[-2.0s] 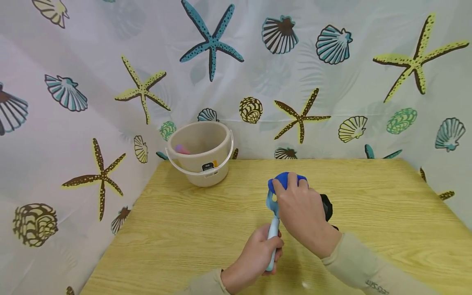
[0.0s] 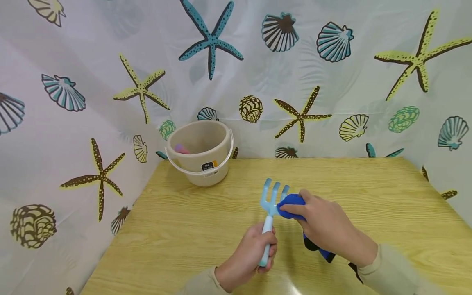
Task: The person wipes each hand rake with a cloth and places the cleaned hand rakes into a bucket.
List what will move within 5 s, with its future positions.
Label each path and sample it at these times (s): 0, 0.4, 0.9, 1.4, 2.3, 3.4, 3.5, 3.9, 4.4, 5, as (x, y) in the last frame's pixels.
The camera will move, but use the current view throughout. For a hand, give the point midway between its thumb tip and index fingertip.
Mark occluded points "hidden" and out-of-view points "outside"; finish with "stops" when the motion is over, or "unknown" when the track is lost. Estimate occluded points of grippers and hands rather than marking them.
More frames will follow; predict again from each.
blue and black cloth: (298, 210) (301, 198) (299, 201) (288, 213) (289, 214) (303, 196) (303, 191) (297, 192) (286, 205) (287, 197)
right hand: (287, 208) (291, 199) (290, 204) (279, 213) (279, 211) (293, 197) (293, 194) (286, 195) (277, 204) (276, 198)

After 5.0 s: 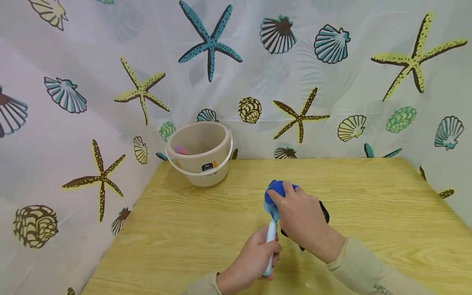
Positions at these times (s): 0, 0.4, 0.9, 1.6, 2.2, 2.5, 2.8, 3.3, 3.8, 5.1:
light blue hand rake: (272, 225) (271, 225) (273, 226) (273, 225) (270, 222) (274, 224) (274, 224) (268, 221) (263, 217) (263, 215)
blue and black cloth: (286, 197) (284, 209) (295, 203) (283, 205) (289, 208) (284, 204) (291, 199) (283, 207) (282, 213) (295, 201)
left hand: (279, 239) (278, 237) (279, 239) (280, 238) (277, 235) (281, 239) (278, 238) (275, 234) (272, 229) (271, 220)
right hand: (275, 197) (274, 211) (284, 203) (274, 205) (279, 207) (275, 205) (282, 201) (275, 205) (272, 208) (283, 196)

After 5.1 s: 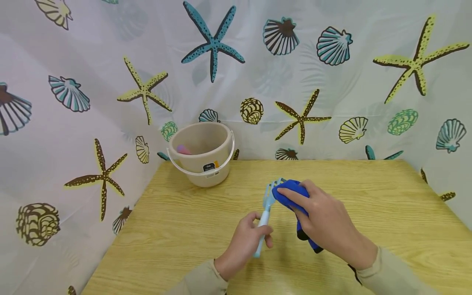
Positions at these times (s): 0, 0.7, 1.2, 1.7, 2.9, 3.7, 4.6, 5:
light blue hand rake: (265, 216) (266, 219) (265, 221) (270, 222) (278, 227) (282, 231) (277, 229) (267, 220)
blue and black cloth: (297, 202) (286, 212) (287, 206) (292, 194) (306, 205) (318, 210) (317, 211) (308, 208)
left hand: (272, 221) (274, 223) (273, 226) (275, 232) (281, 238) (282, 242) (278, 241) (272, 231)
right hand: (284, 197) (277, 212) (277, 203) (280, 194) (285, 188) (294, 192) (293, 193) (289, 187)

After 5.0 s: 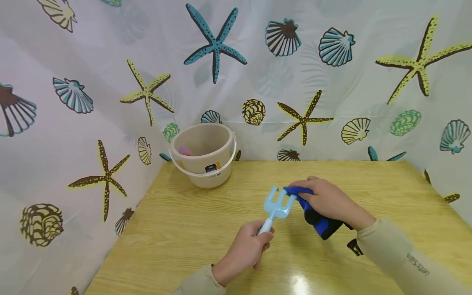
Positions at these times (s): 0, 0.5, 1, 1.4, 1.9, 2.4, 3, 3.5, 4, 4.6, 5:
light blue hand rake: (269, 221) (266, 220) (267, 219) (263, 219) (269, 221) (273, 223) (270, 224) (269, 222) (268, 222) (267, 218) (260, 210)
blue and black cloth: (310, 209) (287, 209) (294, 201) (280, 214) (281, 204) (289, 197) (291, 214) (292, 221) (292, 212) (289, 206) (306, 204)
left hand: (275, 232) (272, 227) (273, 227) (271, 222) (273, 229) (274, 235) (276, 231) (277, 226) (276, 226) (272, 226) (264, 214)
right hand: (291, 188) (277, 212) (283, 195) (271, 211) (272, 204) (275, 190) (281, 206) (281, 204) (282, 195) (279, 196) (294, 182)

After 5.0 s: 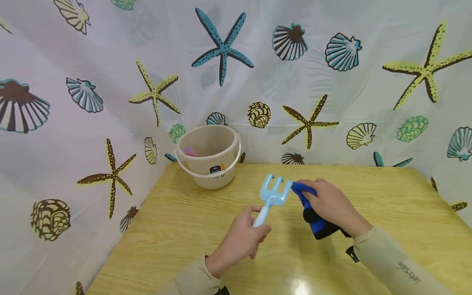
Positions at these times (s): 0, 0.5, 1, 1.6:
light blue hand rake: (264, 211) (219, 148) (207, 129) (207, 154)
blue and black cloth: (310, 207) (316, 229) (323, 237) (334, 240)
left hand: (268, 216) (225, 155) (210, 129) (216, 154)
right hand: (298, 185) (299, 206) (308, 227) (318, 231)

